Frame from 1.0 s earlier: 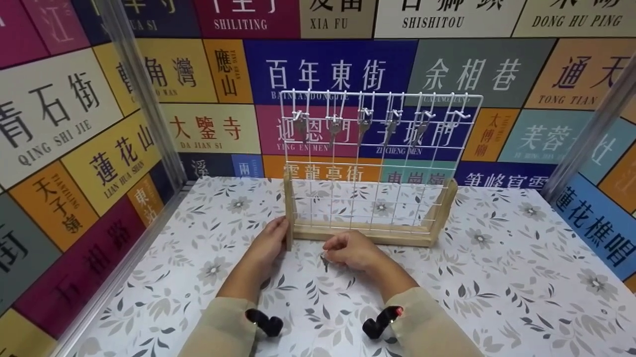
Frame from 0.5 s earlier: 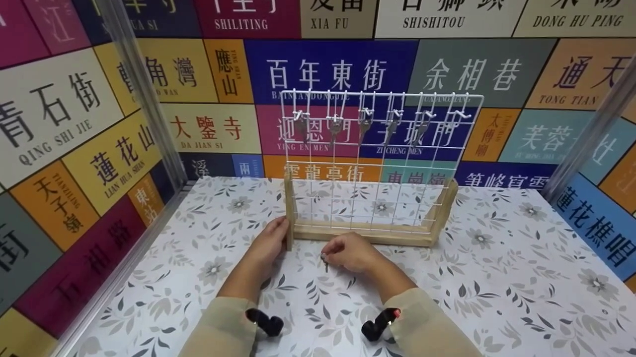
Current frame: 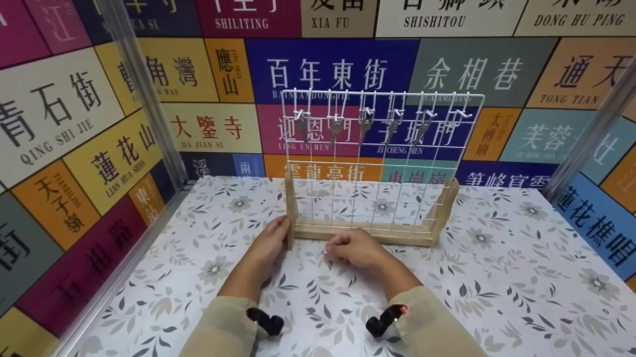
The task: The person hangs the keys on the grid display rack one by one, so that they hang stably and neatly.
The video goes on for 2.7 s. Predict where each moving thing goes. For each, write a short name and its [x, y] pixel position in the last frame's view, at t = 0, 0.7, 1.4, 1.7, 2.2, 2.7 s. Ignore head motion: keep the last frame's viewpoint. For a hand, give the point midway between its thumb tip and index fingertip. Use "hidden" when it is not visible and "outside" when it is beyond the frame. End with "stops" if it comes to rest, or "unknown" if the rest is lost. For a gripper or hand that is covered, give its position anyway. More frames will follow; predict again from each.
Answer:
small metal key on a ring: [328, 256] [354, 215] [437, 181] [468, 142] [469, 131] [454, 128]
right hand: [333, 244] [362, 205] [443, 164] [476, 127] [480, 113] [479, 126]

